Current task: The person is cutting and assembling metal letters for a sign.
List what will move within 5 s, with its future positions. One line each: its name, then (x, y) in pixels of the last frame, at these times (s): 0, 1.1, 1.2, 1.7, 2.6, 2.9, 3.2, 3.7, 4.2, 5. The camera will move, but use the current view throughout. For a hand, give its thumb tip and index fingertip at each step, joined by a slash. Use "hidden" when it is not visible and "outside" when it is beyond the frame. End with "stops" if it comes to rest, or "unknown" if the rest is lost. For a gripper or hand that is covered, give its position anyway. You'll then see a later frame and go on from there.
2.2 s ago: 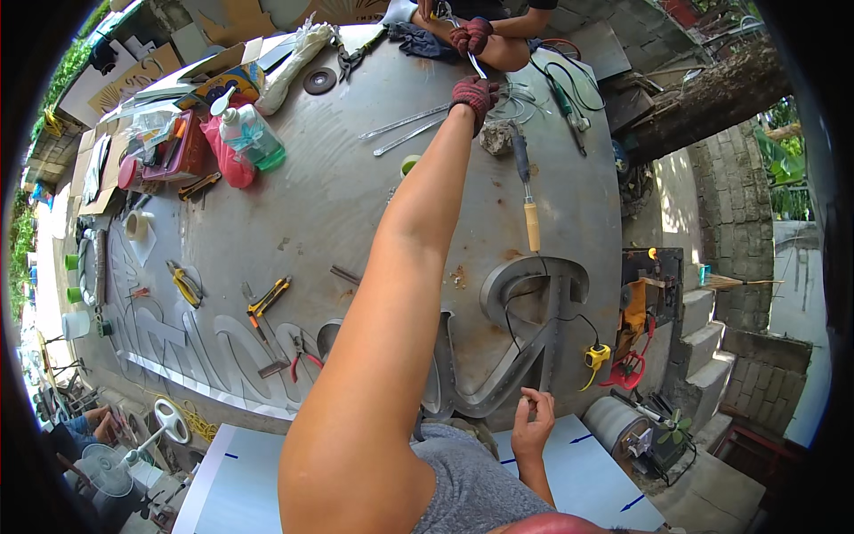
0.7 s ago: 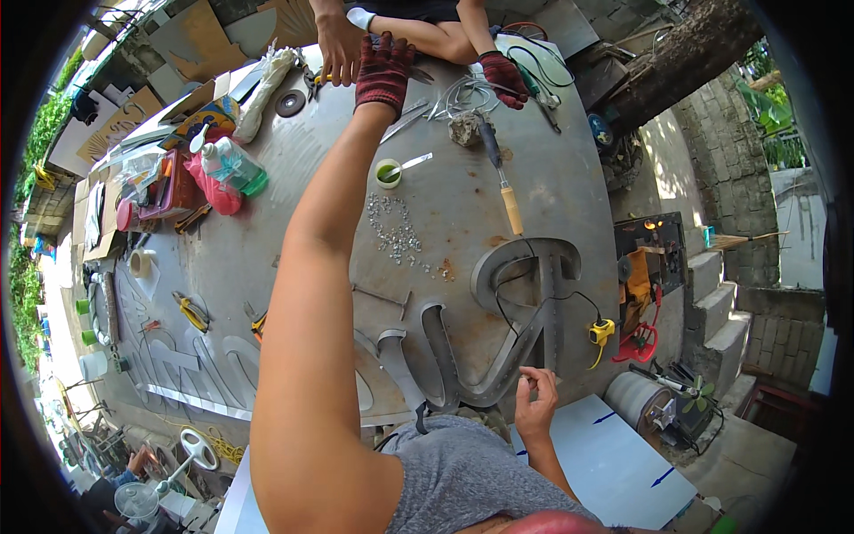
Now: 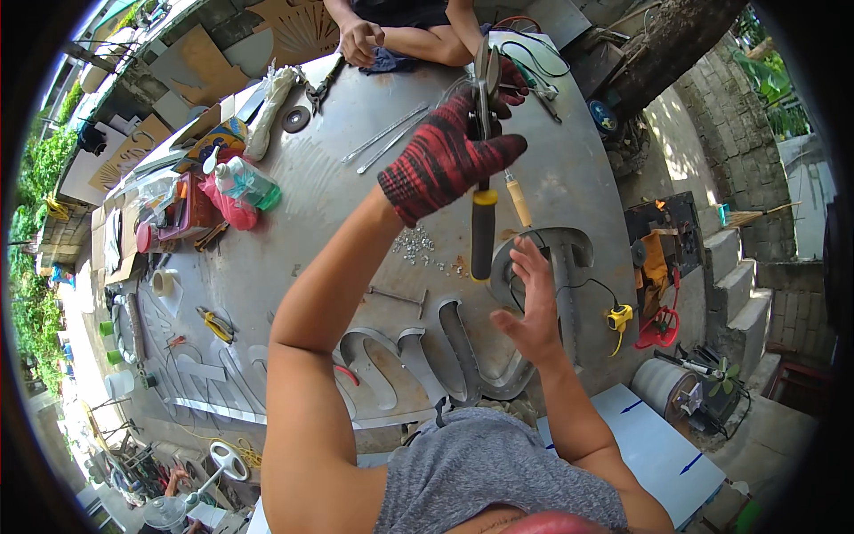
yellow-handled tin snips: (483, 167) (533, 327) (531, 331) (541, 337) (488, 403) (490, 408) (494, 411) (494, 412) (492, 409) (476, 408)
long silver solder strip: (430, 64) (430, 64) (495, 80) (482, 92) (412, 249) (414, 258) (425, 264) (423, 268) (409, 258) (393, 260)
left hand: (522, 147)/(506, 112) (475, 52)/(475, 68) (487, 58)/(484, 70) (495, 125)/(503, 122) (418, 364)/(435, 348) (420, 379)/(436, 365) (436, 387)/(453, 377) (408, 357)/(432, 345) (401, 345)/(425, 348) (379, 352)/(407, 352)
right hand: (485, 319)/(527, 241) (522, 373)/(527, 325) (520, 376)/(526, 328) (525, 388)/(530, 347) (495, 453)/(488, 409) (500, 460)/(493, 418) (503, 462)/(496, 420) (505, 458)/(500, 421) (504, 456)/(496, 417) (485, 448)/(484, 422)

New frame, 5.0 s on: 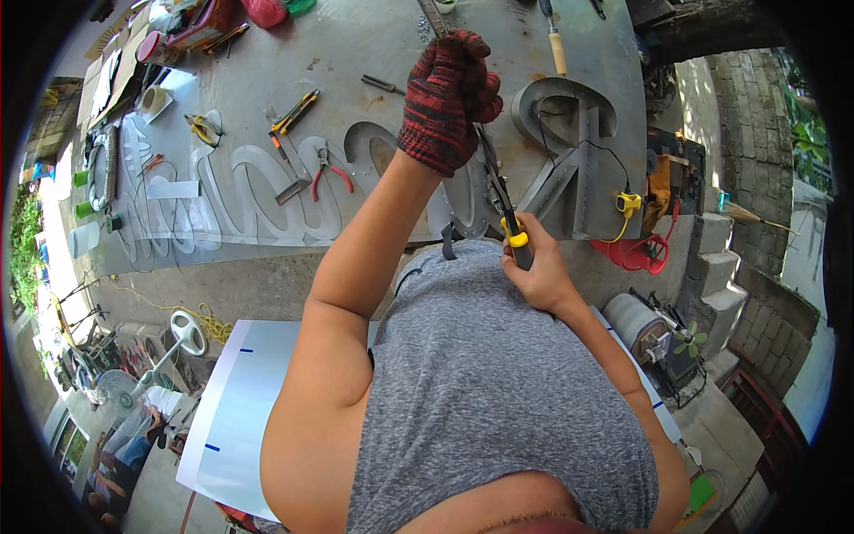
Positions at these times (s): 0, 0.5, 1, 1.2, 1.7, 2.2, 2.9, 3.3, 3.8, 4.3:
yellow-handled tin snips: (503, 202) (492, 202) (493, 201) (490, 201) (492, 204) (488, 203) (486, 207) (485, 204) stops
long silver solder strip: (443, 37) (421, 44) (405, 50) (400, 48) (406, 51) (405, 52) (395, 51) (391, 47) (397, 51) (402, 55)
left hand: (452, 33)/(478, 50) (434, 42)/(450, 58) (406, 35)/(427, 52) (395, 39)/(426, 63) (403, 45)/(433, 72) (400, 45)/(430, 74) (394, 39)/(418, 65) (389, 37)/(420, 62) unknown
right hand: (506, 258)/(509, 223) (501, 265)/(497, 219) (505, 271)/(495, 215) (506, 272)/(496, 216) (507, 272)/(501, 221) (498, 266)/(498, 227) (502, 271)/(495, 217) (499, 266)/(496, 227) (499, 268)/(489, 223) (498, 260)/(487, 214)

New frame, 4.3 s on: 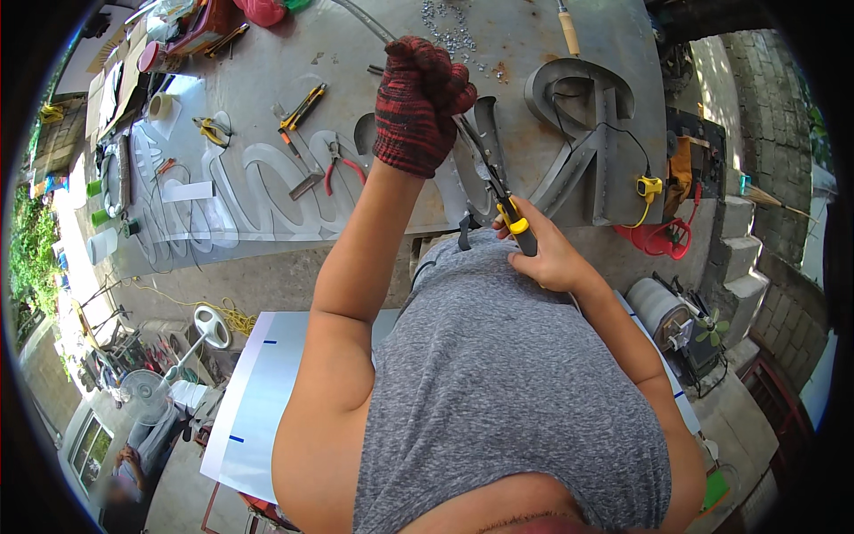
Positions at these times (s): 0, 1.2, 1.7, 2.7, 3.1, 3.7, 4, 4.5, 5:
yellow-handled tin snips: (499, 190) (497, 188) (491, 183) (534, 109) (520, 98) (536, 91) (555, 80) (571, 83) (590, 89)
long silver solder strip: (398, 45) (383, 42) (381, 47) (417, 98) (424, 99) (434, 87) (437, 93) (421, 86) (400, 62)
left hand: (389, 35)/(421, 62) (381, 34)/(407, 52) (381, 39)/(407, 60) (379, 60)/(379, 72) (403, 78)/(405, 77) (415, 73)/(423, 77) (415, 66)/(427, 62) (398, 65)/(411, 65) (418, 54)/(426, 51)
right hand: (513, 251)/(501, 204) (515, 255)/(500, 208) (510, 244)/(500, 200) (508, 155)/(504, 120) (504, 135)/(487, 111) (524, 120)/(504, 99) (542, 119)/(514, 90) (540, 140)/(527, 93) (566, 134)/(547, 85)

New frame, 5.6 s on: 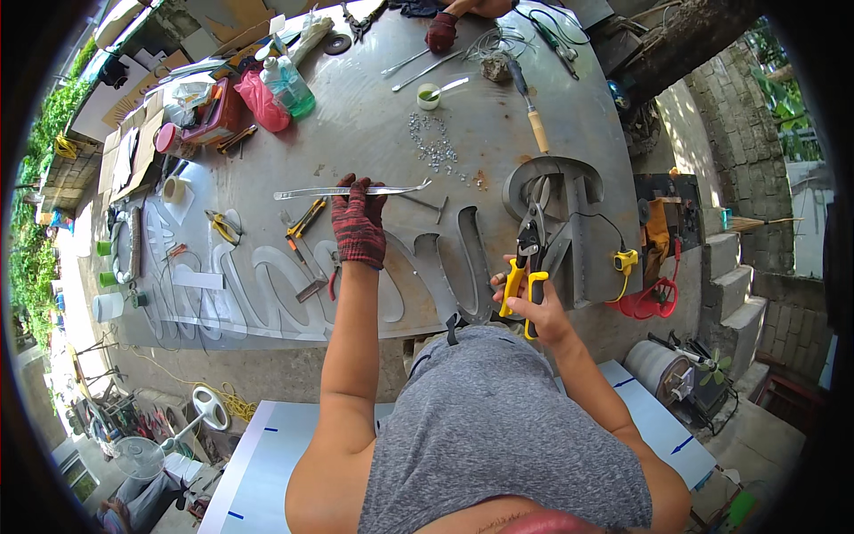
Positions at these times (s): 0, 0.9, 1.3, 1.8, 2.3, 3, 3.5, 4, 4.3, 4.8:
yellow-handled tin snips: (530, 251) (518, 249) (514, 237) (509, 235) (517, 214) (512, 171) (534, 191) (539, 177) (559, 102) (547, 52)
long silver solder strip: (354, 191) (337, 74) (345, 67) (352, 55) hidden hidden hidden hidden hidden hidden
long silver solder strip: (426, 72) (426, 72) (426, 72) (426, 72) (426, 72) (426, 72) (426, 72) (433, 45) (455, 49) (492, 83)
left hand: (353, 182)/(352, 175) (345, 63)/(345, 59) (354, 56)/(354, 53) (355, 48)/(352, 44) (374, 108)/(374, 104) (382, 134)/(382, 129) (446, 67)/(443, 55) (429, 50)/(432, 46) (449, 57)/(446, 58) (492, 91)/(493, 95)
right hand: (511, 305)/(506, 260) (503, 286)/(502, 256) (499, 274)/(498, 247) (497, 267)/(495, 243) (505, 250)/(500, 227) (501, 202)/(495, 181) (522, 218)/(513, 202) (524, 202)/(518, 183) (526, 125)/(534, 102) (511, 71)/(519, 55)

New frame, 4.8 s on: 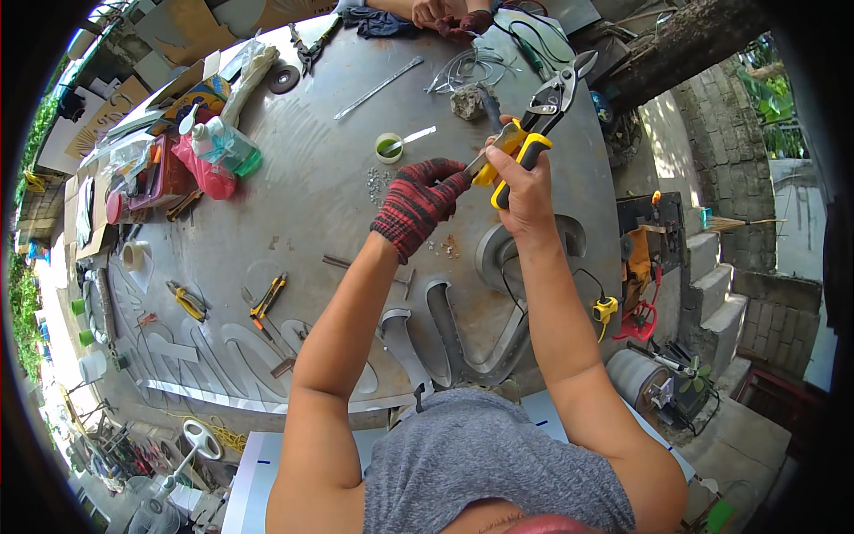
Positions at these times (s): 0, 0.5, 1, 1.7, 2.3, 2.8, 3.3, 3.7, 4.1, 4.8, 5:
yellow-handled tin snips: (540, 117) (535, 121) (534, 112) (529, 119) (518, 132) (525, 122) (468, 207) (441, 196) (432, 193) stops
long silver solder strip: (464, 170) (453, 165) (444, 165) (443, 170) (445, 175) (439, 180) (376, 162) (380, 163) (376, 163) (364, 169) (361, 163)
left hand: (464, 175)/(466, 172) (459, 167)/(457, 154) (442, 168)/(440, 165) (440, 173)/(440, 170) (445, 175)/(443, 173) (439, 182)/(435, 175) (383, 160)/(380, 153) (387, 164)/(382, 157) (385, 164)/(381, 154) (378, 160)/(376, 152) (374, 153)/(373, 146)
right hand: (490, 148)/(502, 118) (488, 144)/(498, 126) (493, 130)/(504, 115) (490, 141)/(499, 121) (480, 154)/(488, 134) (488, 144)/(497, 125) (465, 249)/(449, 227) (444, 242)/(421, 227) (440, 233)/(412, 225) stops

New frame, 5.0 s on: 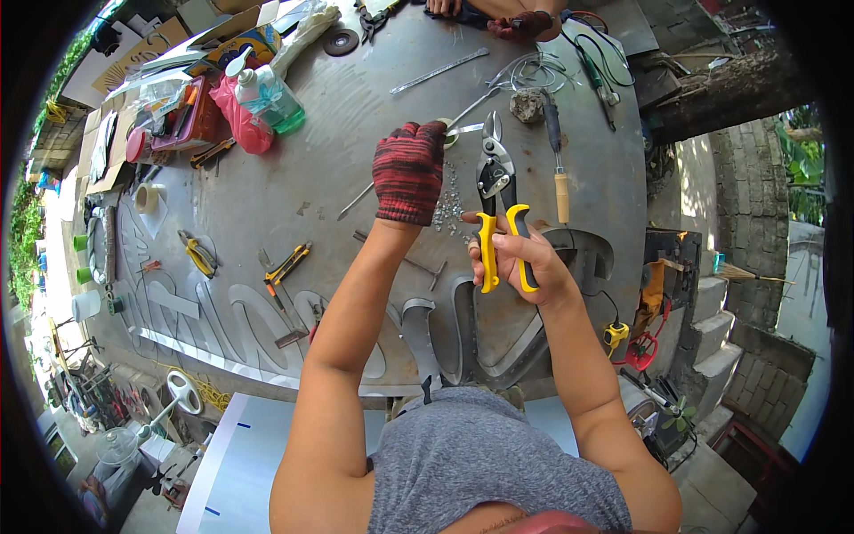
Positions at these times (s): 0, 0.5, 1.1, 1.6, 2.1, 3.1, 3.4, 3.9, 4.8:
yellow-handled tin snips: (498, 191) (529, 230) (549, 221) (525, 304) (493, 339) (468, 394) (466, 400) (470, 394) (466, 393)
long silver solder strip: (424, 144) (406, 95) (417, 225) (420, 292) (337, 291) (352, 282) (346, 275) (332, 263) (335, 325)
left hand: (438, 137)/(438, 130) (408, 92)/(410, 87) (437, 232)/(446, 231) (432, 298)/(433, 279) (379, 310)/(408, 302) (382, 303)/(393, 262) (383, 304)/(389, 260) (383, 318)/(397, 269) (323, 327)/(356, 310)
right hand: (500, 241)/(469, 220) (514, 279)/(500, 245) (523, 266)/(519, 226) (485, 353)/(482, 320) (463, 394)/(459, 346) (477, 447)/(461, 399) (478, 458)/(453, 407) (482, 451)/(459, 400) (480, 439)/(471, 395)

